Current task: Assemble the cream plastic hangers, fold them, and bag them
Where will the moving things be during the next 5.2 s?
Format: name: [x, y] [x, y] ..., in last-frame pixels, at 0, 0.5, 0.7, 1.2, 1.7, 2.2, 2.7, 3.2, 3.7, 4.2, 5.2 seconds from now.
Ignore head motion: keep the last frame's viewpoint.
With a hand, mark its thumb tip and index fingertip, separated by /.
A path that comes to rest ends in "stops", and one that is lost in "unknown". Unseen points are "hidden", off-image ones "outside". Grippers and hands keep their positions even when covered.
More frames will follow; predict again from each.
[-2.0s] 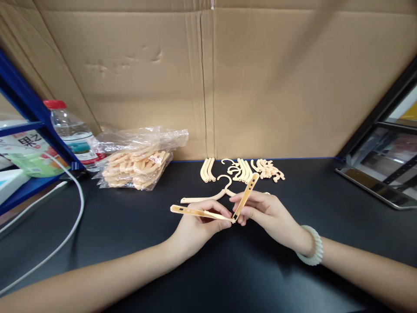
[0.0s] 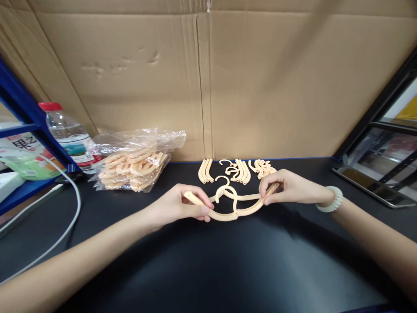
cream hanger arm with hook: [210, 211] [208, 213] [208, 205] [208, 197] stops
cream plastic hanger arm: [258, 205] [251, 206] [249, 201] [248, 196] [248, 194] [248, 194] [248, 193] [248, 193] [248, 193] [248, 193] [251, 191]
left hand: [212, 211]/[210, 209] [200, 211]/[200, 215] [199, 202]/[198, 206] [198, 195]/[203, 196] [196, 192]/[200, 190] [194, 190]/[198, 188] [192, 189]/[199, 189] [190, 187]/[196, 185] [188, 188]/[195, 190] [187, 187]/[194, 190] [190, 181]/[195, 178]
right hand: [263, 204]/[265, 201] [255, 205]/[260, 205] [256, 199]/[259, 203] [255, 191]/[257, 196] [256, 191]/[255, 193] [255, 191]/[251, 190] [254, 191]/[251, 191] [255, 192]/[250, 186] [256, 188]/[253, 189] [258, 188]/[253, 189] [250, 178]/[245, 179]

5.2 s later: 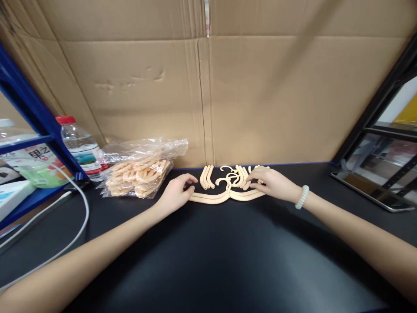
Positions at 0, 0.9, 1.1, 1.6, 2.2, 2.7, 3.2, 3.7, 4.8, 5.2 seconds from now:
cream plastic hanger arm: [201, 178] [200, 174] [199, 175] [213, 201] [214, 211] [214, 214] [215, 214] [211, 205] [207, 203] [204, 203]
cream plastic hanger hook: [228, 168] [228, 165] [232, 158] [245, 188] [244, 199] [243, 199] [243, 200] [246, 198] [238, 195] [235, 195]
left hand: [192, 187]/[197, 184] [204, 176]/[202, 169] [203, 174]/[201, 168] [220, 203]/[220, 200] [221, 215]/[224, 216] [222, 217]/[225, 217] [223, 219]/[225, 218] [221, 209]/[217, 207] [231, 215]/[224, 214] [230, 215]/[227, 210]
right hand: [250, 183]/[246, 184] [229, 164]/[230, 161] [232, 159]/[233, 158] [237, 195]/[240, 194] [237, 212]/[238, 213] [237, 210]/[239, 213] [233, 211]/[239, 213] [234, 209]/[236, 213] [252, 183]/[246, 187] [247, 182]/[245, 186]

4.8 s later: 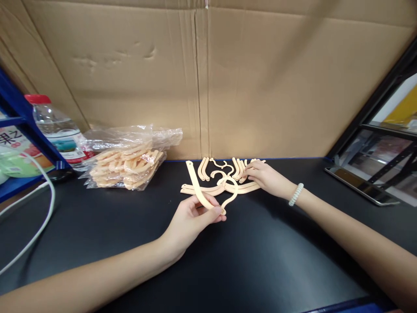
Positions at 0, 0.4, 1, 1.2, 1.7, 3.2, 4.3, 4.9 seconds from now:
cream plastic hanger arm: [200, 196] [197, 195] [191, 196] [191, 196] [190, 198] [194, 201] [197, 192] [204, 205]
cream plastic hanger hook: [235, 188] [230, 187] [225, 186] [225, 188] [225, 192] [224, 203] [226, 175] [226, 181]
cream plastic hanger arm: [245, 172] [243, 171] [241, 178] [243, 189] [232, 179] [240, 190] [248, 197] [247, 201]
left hand: [225, 208]/[218, 207] [225, 208]/[222, 203] [224, 208]/[218, 204] [224, 208]/[219, 204] [224, 210]/[219, 205] [226, 217]/[225, 215] [203, 196]/[200, 192] [198, 207]/[205, 206]
right hand: [248, 176]/[242, 181] [243, 175]/[241, 179] [245, 181]/[239, 190] [241, 186]/[233, 182] [237, 186]/[236, 194] [228, 209]/[228, 210] [259, 197]/[262, 194] [261, 197]/[265, 195]

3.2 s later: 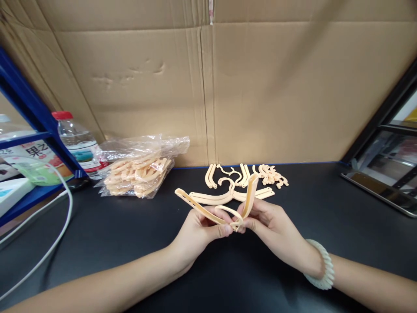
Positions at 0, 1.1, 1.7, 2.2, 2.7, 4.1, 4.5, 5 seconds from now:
cream plastic hanger arm: [203, 210] [206, 201] [212, 214] [212, 209] [212, 206] stops
cream plastic hanger hook: [233, 213] [234, 183] [234, 189] [233, 188] [233, 185] stops
cream plastic hanger arm: [250, 200] [258, 207] [256, 211] [254, 207] [252, 203] stops
left hand: [237, 229]/[235, 226] [212, 205]/[208, 201] [207, 216]/[214, 215] [205, 208]/[208, 210] [204, 206]/[208, 207] [201, 200]/[209, 201] [200, 199]/[209, 201] [198, 197]/[209, 200]
right hand: [238, 220]/[238, 221] [270, 207]/[274, 203] [272, 206]/[276, 204] [269, 203]/[273, 202] [267, 200]/[270, 199] [269, 199]/[263, 197] stops

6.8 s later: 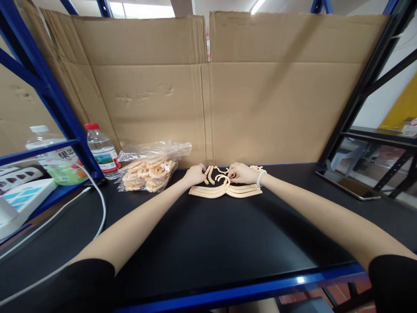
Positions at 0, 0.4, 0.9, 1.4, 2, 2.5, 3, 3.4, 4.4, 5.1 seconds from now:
cream plastic hanger arm: [205, 176] [206, 173] [204, 171] [212, 189] [209, 190] [212, 193] [213, 194] [214, 198] [211, 192] [207, 189]
cream plastic hanger hook: [229, 175] [235, 164] [244, 169] [236, 169] [243, 181] [241, 179] [239, 181] [238, 182] [237, 185] [229, 182]
left hand: [208, 174]/[205, 171] [209, 173]/[206, 169] [207, 172]/[207, 170] [222, 192]/[215, 192] [219, 192]/[213, 192] [220, 195]/[214, 195] [221, 197]/[216, 197] [222, 199]/[218, 200] [222, 193]/[217, 191] [228, 199]/[222, 196]
right hand: [225, 179]/[225, 177] [232, 159]/[233, 159] [246, 158]/[246, 162] [237, 181]/[238, 181] [234, 189]/[236, 189] [232, 190]/[231, 192] [231, 192]/[229, 194] [231, 192]/[232, 195] [229, 195]/[229, 200] [244, 174]/[238, 176]

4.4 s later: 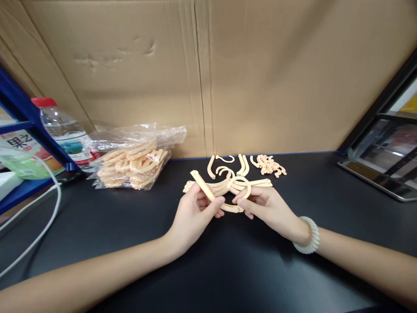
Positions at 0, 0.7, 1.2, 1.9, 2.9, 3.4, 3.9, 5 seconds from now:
cream plastic hanger arm: [210, 195] [205, 192] [201, 194] [201, 195] [199, 195] [202, 197] stops
cream plastic hanger hook: [248, 187] [236, 182] [232, 180] [232, 180] [231, 185] [232, 196] [228, 201] [226, 198]
cream plastic hanger arm: [247, 166] [247, 166] [250, 166] [251, 166] [246, 174] [251, 178] [252, 182] [246, 184]
left hand: [226, 197]/[218, 192] [235, 207]/[226, 201] [235, 207]/[228, 200] [235, 208]/[228, 201] [233, 209]/[228, 201] [237, 213]/[235, 209] [237, 216]/[235, 213] [236, 216]/[231, 213]
right hand: [236, 201]/[235, 206] [254, 167]/[246, 169] [249, 172]/[247, 177] [252, 169]/[247, 172] [243, 191]/[239, 176] [238, 200]/[234, 194] [236, 206]/[233, 200] [235, 207]/[233, 202]

